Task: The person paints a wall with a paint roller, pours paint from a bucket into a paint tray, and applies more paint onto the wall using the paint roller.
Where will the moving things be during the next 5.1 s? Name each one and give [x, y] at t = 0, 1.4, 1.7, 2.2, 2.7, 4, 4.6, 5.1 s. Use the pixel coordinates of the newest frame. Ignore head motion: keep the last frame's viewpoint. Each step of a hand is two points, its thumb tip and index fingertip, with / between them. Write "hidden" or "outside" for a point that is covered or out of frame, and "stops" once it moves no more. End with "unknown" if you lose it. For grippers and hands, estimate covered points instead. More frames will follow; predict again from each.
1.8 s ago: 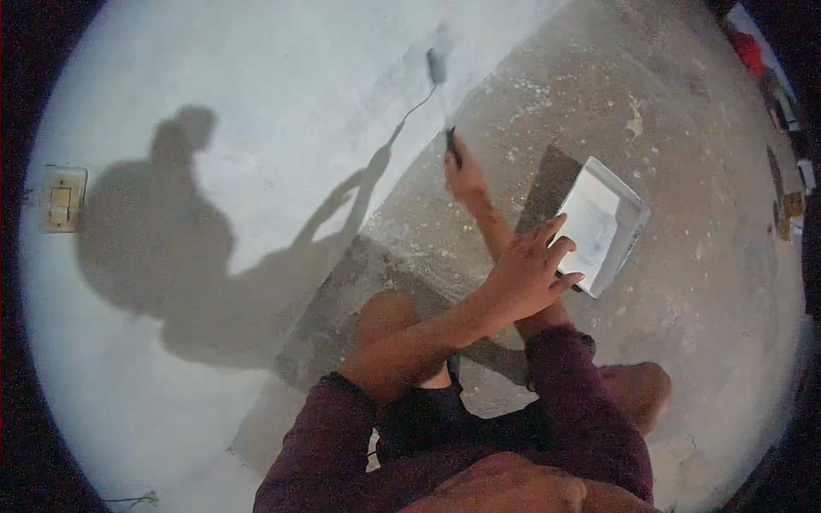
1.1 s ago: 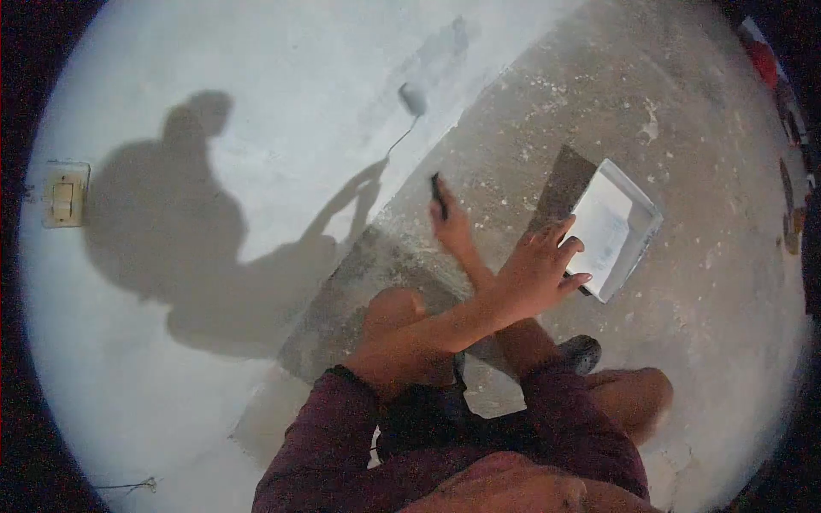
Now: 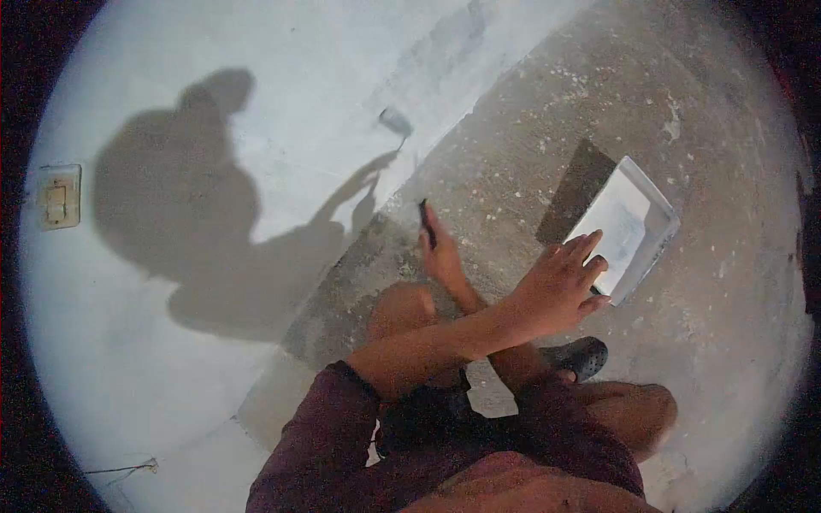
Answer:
small paint roller with black handle: [417, 177] [448, 133] [439, 145] [456, 128] [460, 130] [648, 239] [623, 274] [629, 260]
left hand: [602, 302]/[600, 265] [601, 301]/[599, 265] [608, 309]/[605, 272] [609, 320]/[608, 282] [596, 334]/[594, 294] [606, 285]/[601, 255] [617, 290]/[614, 260] [618, 282]/[613, 251]
right hand: [424, 233]/[431, 209] [446, 183]/[459, 160] [441, 197]/[452, 172] [449, 187]/[459, 163] [451, 169]/[458, 153] [628, 268]/[641, 258] [600, 305]/[616, 293] [598, 293]/[621, 276]

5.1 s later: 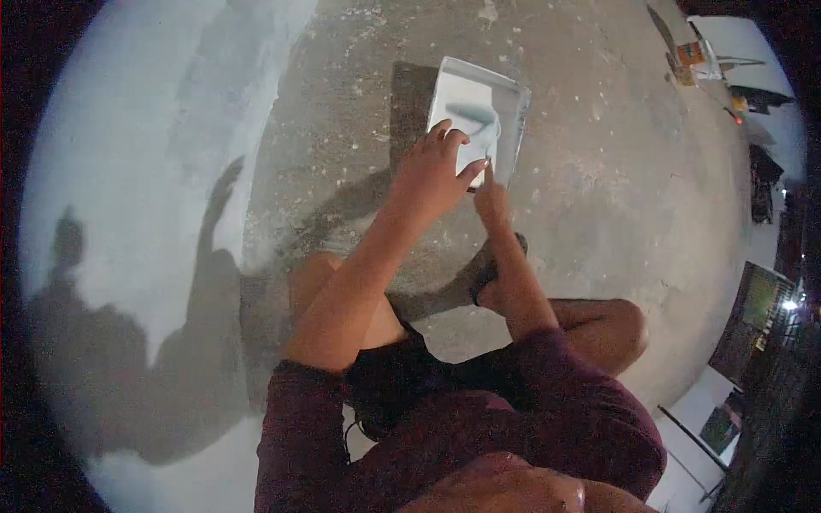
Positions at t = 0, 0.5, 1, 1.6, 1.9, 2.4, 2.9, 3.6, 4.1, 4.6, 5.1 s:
small paint roller with black handle: [493, 144] [478, 173] [374, 127] [276, 151] [286, 107] [293, 98] [304, 80] [305, 73] [286, 126] [277, 149] [279, 144]
left hand: [482, 165]/[461, 141] [481, 164]/[463, 140] [508, 200]/[488, 163] [478, 235]/[453, 190] [484, 246]/[458, 201] [451, 290]/[427, 236] [365, 304]/[343, 273] [398, 291]/[375, 260] [401, 295]/[381, 259] [408, 286]/[388, 252] [404, 303]/[381, 271]
right hand: [480, 188]/[493, 162] [465, 212]/[479, 189] [373, 169]/[377, 171] [287, 179]/[297, 174] [291, 138]/[302, 138] [298, 125]/[309, 126] [310, 102]/[320, 102] [307, 104]/[316, 107] [294, 157]/[302, 155] [286, 177]/[294, 173] [287, 172]/[295, 170]

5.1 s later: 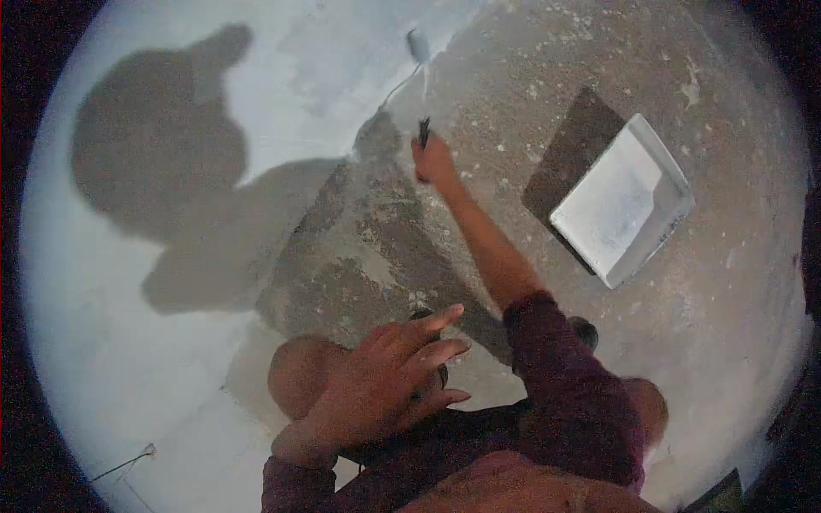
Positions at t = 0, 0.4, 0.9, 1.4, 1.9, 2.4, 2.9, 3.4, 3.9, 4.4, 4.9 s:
small paint roller with black handle: [425, 97] [509, 47] [493, 27] [490, 23] [469, 46] [438, 86] [415, 110] [551, 179] [673, 253] [658, 205] [650, 247]
left hand: [458, 397]/[459, 348] [441, 397]/[442, 346] [453, 401]/[453, 353] [441, 401]/[440, 353] [452, 409]/[460, 356] [467, 401]/[477, 351] [496, 396]/[513, 344] unknown
right hand: [418, 133]/[428, 134] [494, 91]/[506, 91] [486, 46]/[488, 62] [479, 43]/[476, 57] [464, 63]/[464, 75] [441, 113]/[445, 119] [410, 147]/[416, 149] [563, 244]/[573, 238] [647, 290]/[653, 288] [644, 233]/[644, 240] [631, 291]/[634, 293]

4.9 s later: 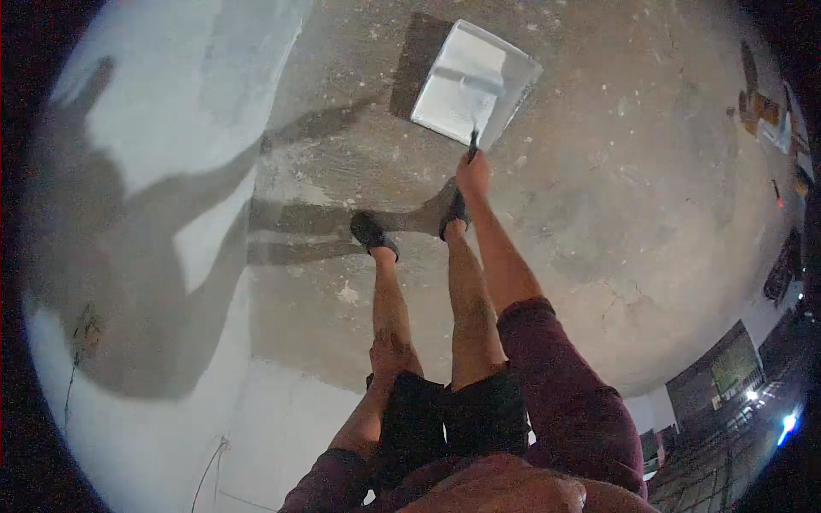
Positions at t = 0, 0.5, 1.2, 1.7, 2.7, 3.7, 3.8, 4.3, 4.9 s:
small paint roller with black handle: [475, 118] [463, 91] [371, 191] [234, 117] [143, 110] [132, 195] [132, 198] [126, 160] [169, 137]
left hand: [407, 344]/[389, 330] [397, 340]/[382, 328] [352, 350]/[339, 340] [323, 363]/[315, 350] [125, 418]/[149, 421] unknown
right hand: [465, 153]/[473, 153] [456, 121]/[462, 124] [371, 240]/[389, 234] [241, 173]/[253, 174] [148, 176]/[170, 178] [135, 230]/[162, 229] [137, 234]/[162, 236] [131, 200]/[155, 215] [166, 175]/[189, 179]

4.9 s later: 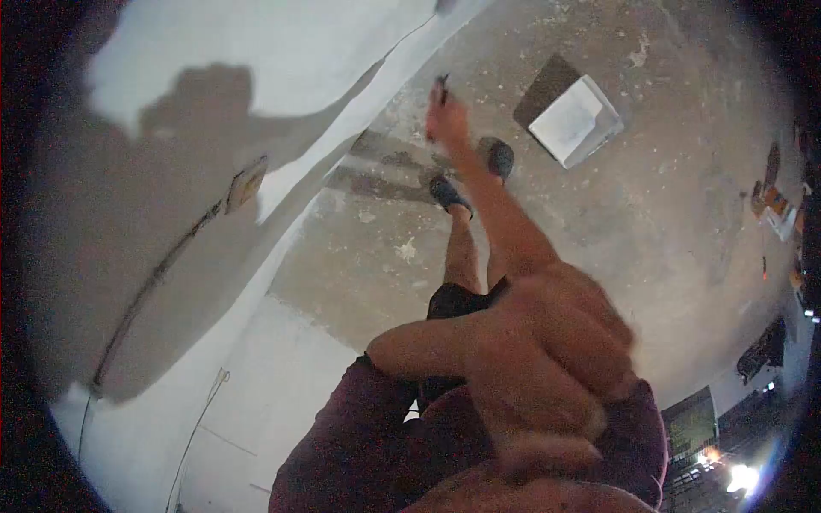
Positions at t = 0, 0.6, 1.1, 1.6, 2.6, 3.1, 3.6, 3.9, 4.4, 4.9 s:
small paint roller with black handle: [444, 64] [432, 77] [445, 63] [456, 40] [430, 69] [430, 69] [409, 84] [426, 61] [412, 73] [407, 79]
left hand: [570, 443]/[564, 405] [442, 276]/[436, 273] [445, 284]/[443, 275] [450, 275]/[444, 270] [457, 262]/[452, 264] [438, 270]/[434, 271] [434, 281]/[430, 283] [431, 282]/[428, 283] [431, 277]/[429, 281] [432, 275]/[429, 276]
right hand: [432, 89]/[435, 102] [434, 113]/[438, 120] [444, 92]/[448, 106] [447, 64]/[444, 92] [429, 96]/[431, 119] [431, 97]/[432, 122] [407, 109]/[402, 141] [411, 84]/[404, 113] [404, 95]/[399, 121] [397, 102]/[392, 128]

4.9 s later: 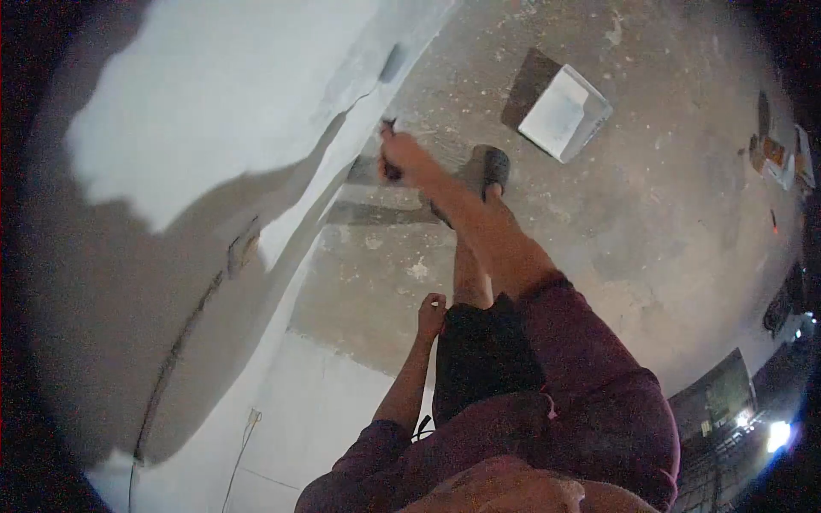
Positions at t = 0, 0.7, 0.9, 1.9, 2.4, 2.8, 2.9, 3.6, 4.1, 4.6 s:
small paint roller with black handle: [385, 108] [363, 153] [369, 141] [364, 165] [389, 164] [359, 185] [362, 182] [374, 140] [373, 152] [349, 202]
left hand: [444, 298]/[443, 299] [435, 306]/[432, 306] [428, 304]/[427, 303] [423, 322]/[421, 321] [417, 324]/[417, 323] [423, 326]/[422, 325] stops
right hand: [380, 134]/[379, 161] [369, 182]/[374, 206] [367, 174]/[375, 199] [360, 209]/[369, 213] [386, 203]/[387, 210] [366, 210]/[372, 220] [369, 216]/[376, 220] [374, 185]/[375, 197] [375, 197]/[377, 199] [358, 238]/[363, 244]

